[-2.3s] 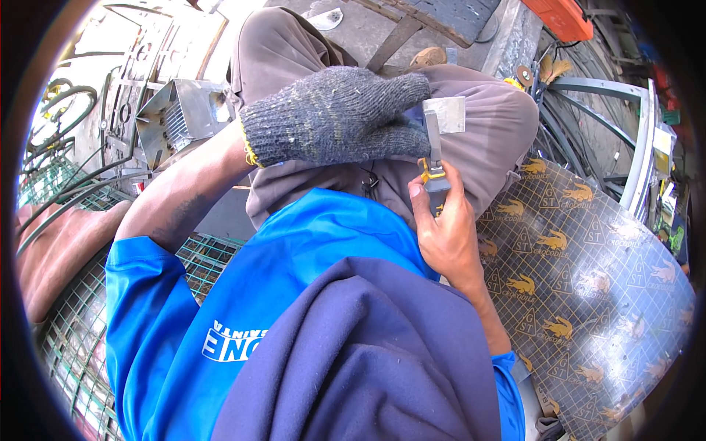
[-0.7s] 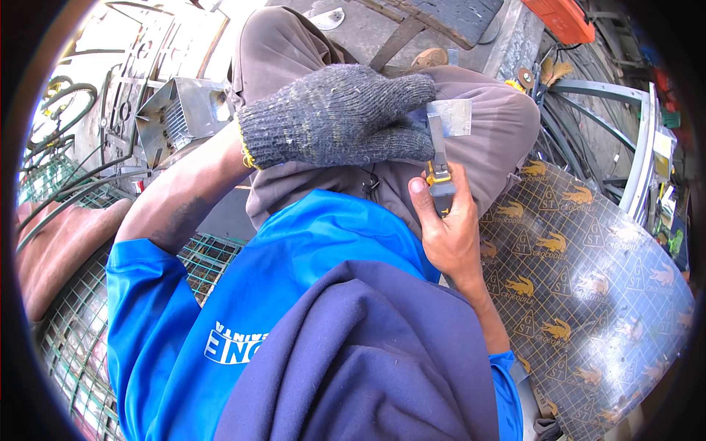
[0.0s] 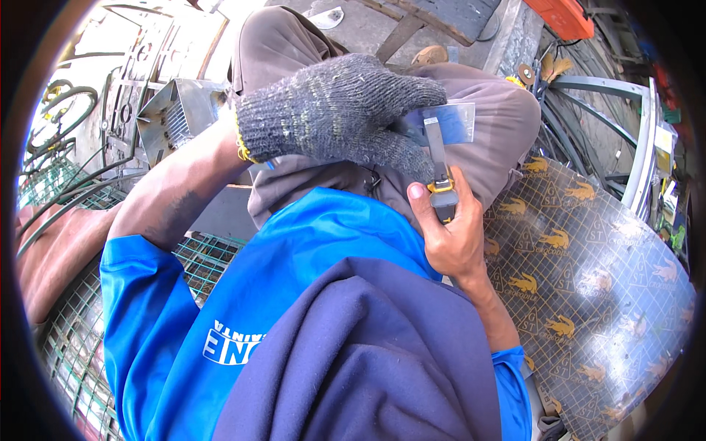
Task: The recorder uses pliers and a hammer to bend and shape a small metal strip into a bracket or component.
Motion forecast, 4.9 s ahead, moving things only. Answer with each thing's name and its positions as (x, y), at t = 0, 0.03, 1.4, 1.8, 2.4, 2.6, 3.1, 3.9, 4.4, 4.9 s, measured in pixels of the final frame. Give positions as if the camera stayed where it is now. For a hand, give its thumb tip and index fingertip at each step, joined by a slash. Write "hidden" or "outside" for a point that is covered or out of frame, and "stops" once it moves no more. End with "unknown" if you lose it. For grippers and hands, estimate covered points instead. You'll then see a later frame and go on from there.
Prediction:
bent shiny metal strip: (425, 125) (424, 127) (412, 131) (387, 131) (406, 96) (429, 93) (433, 95) (443, 100) (419, 99) (412, 90)
yellow and black pliers: (441, 186) (440, 188) (424, 199) (416, 209) (414, 177) (428, 170) (433, 170) (432, 183) (412, 195) (409, 203)
left hand: (418, 171)/(430, 108) (416, 172)/(431, 108) (392, 183)/(419, 115) (372, 192)/(391, 115) (390, 156)/(428, 87) (414, 134)/(457, 67) (417, 141)/(459, 72) (437, 172)/(494, 70) (420, 191)/(488, 81) (430, 177)/(492, 70)
right hand: (412, 188)/(425, 188) (412, 189)/(424, 189) (390, 207)/(404, 204) (387, 232)/(391, 220) (379, 209)/(375, 212) (400, 184)/(396, 185) (408, 196)/(399, 181) (396, 195)/(393, 174) (373, 206)/(369, 191) (361, 226)/(360, 219)

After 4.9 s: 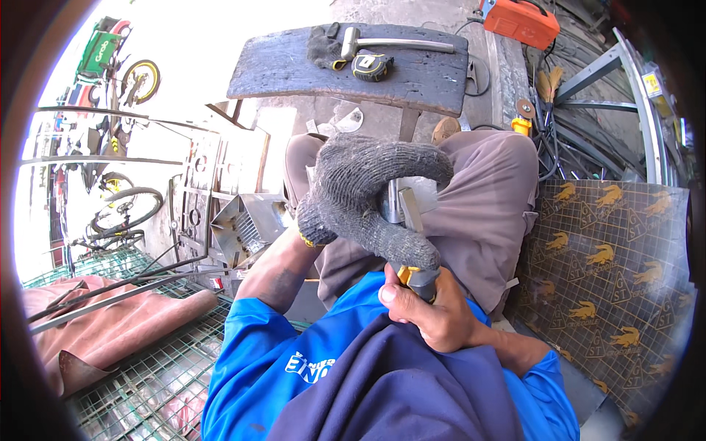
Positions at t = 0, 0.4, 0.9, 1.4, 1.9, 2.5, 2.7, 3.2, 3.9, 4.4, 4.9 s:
bent shiny metal strip: (393, 197) (413, 170) (428, 157) (412, 165) (412, 169) (405, 176) (374, 199) (367, 214) (379, 216) (380, 215) (383, 224)
yellow and black pliers: (417, 270) (437, 239) (454, 235) (448, 235) (443, 234) (439, 233) (449, 236) (452, 245) (452, 233) (446, 228) (449, 228)
left hand: (423, 250)/(440, 159) (438, 216)/(446, 123) (425, 184)/(444, 142) (407, 203)/(418, 157) (409, 197)/(417, 156) (397, 204)/(414, 157) (383, 210)/(394, 181) (386, 213)/(402, 198) (373, 210)/(397, 192) (367, 208)/(390, 184) (376, 223)/(401, 199)
right hand: (385, 291)/(386, 287) (413, 260)/(412, 269) (452, 253)/(403, 239) (452, 243)/(405, 240) (435, 251)/(421, 247) (434, 265)/(421, 255) (444, 264)/(422, 248) (447, 267)/(427, 236) (442, 252)/(452, 221) (437, 247)/(452, 213) (440, 245)/(453, 208)

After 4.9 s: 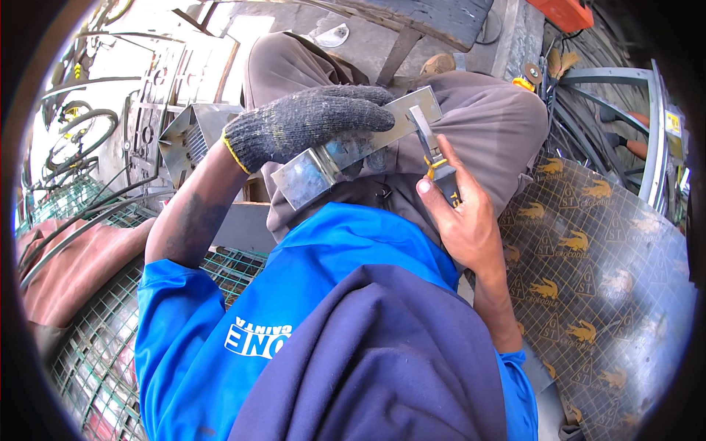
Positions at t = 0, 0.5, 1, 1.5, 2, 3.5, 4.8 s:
yellow and black pliers: (437, 166) (437, 170) (432, 176) (432, 174) (427, 169) (428, 168) (420, 160)
left hand: (349, 144)/(386, 120) (348, 149)/(384, 135) (348, 157)/(380, 134) (375, 139)/(391, 129) (350, 135)/(373, 130) (360, 142)/(384, 132) (362, 152)/(380, 136)
right hand: (425, 184)/(444, 145) (425, 190)/(437, 149) (418, 191)/(422, 180) (418, 194)/(422, 188) (416, 194)/(417, 179) (414, 184)/(419, 169) (406, 167)/(417, 162)

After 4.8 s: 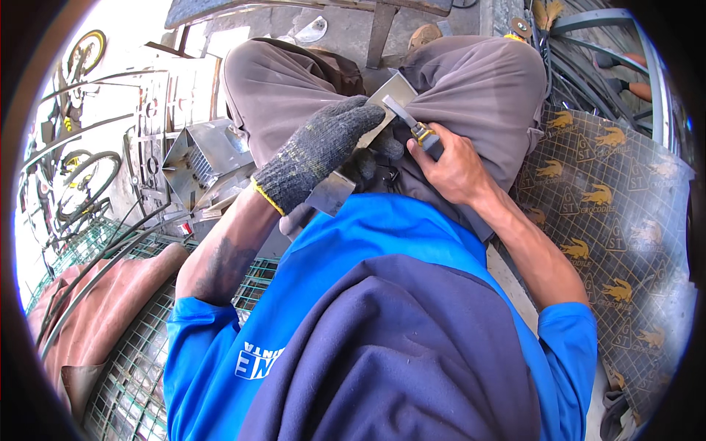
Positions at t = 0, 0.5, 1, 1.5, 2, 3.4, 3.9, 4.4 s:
bent shiny metal strip: (365, 138) (347, 126) (319, 136) (299, 126) (431, 54) outside (290, 14) (244, 28)
yellow and black pliers: (422, 133) (408, 124) (389, 145) (379, 145) (361, 136) (382, 107) (574, 86) (552, 144)
left hand: (360, 137)/(376, 117) (349, 94)/(363, 107) (263, 107)/(306, 65) (319, 132)/(308, 103) (392, 34)/(409, 5) outside outside (264, 37)/(272, 41)
right hand: (409, 143)/(420, 136) (395, 131)/(406, 119) (376, 170)/(383, 176) (359, 163)/(380, 183) (336, 148)/(354, 176) (372, 146)/(379, 155) (543, 156)/(550, 30) (539, 178)/(551, 116)

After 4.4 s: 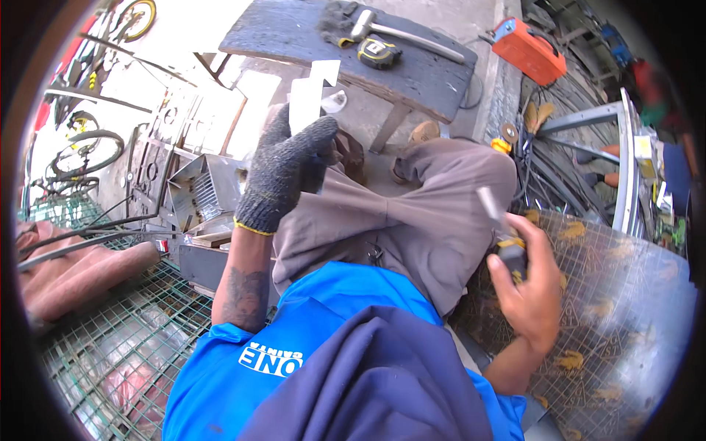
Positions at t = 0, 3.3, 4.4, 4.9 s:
bent shiny metal strip: (309, 101) (298, 120) (306, 126) (307, 126)
yellow and black pliers: (507, 243) (431, 271) stops
left hand: (323, 119)/(324, 121) (246, 101)/(305, 92) (250, 101)/(315, 96) (250, 101)/(315, 97)

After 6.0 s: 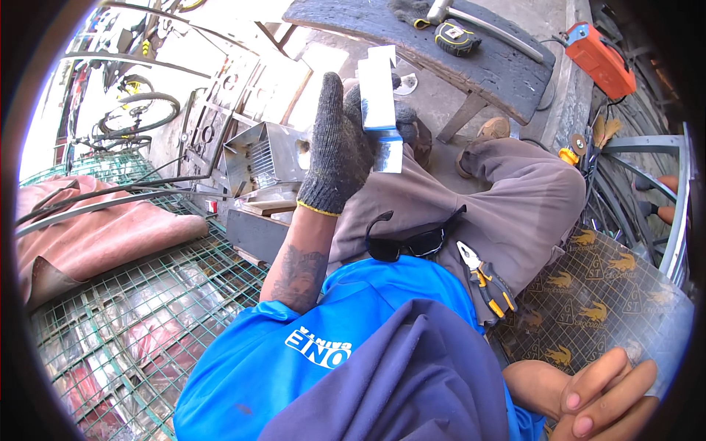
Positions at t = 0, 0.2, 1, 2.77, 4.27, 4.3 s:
bent shiny metal strip: (379, 108) (379, 112) (343, 164) hidden (441, 122) (445, 121)
black sunglasses: (407, 241) (407, 241) (414, 245) outside hidden hidden
left hand: (326, 76)/(394, 82) (324, 80)/(392, 84) (351, 229)/(348, 163) (415, 146)/(410, 124) (400, 118)/(429, 102) (399, 122)/(428, 103)

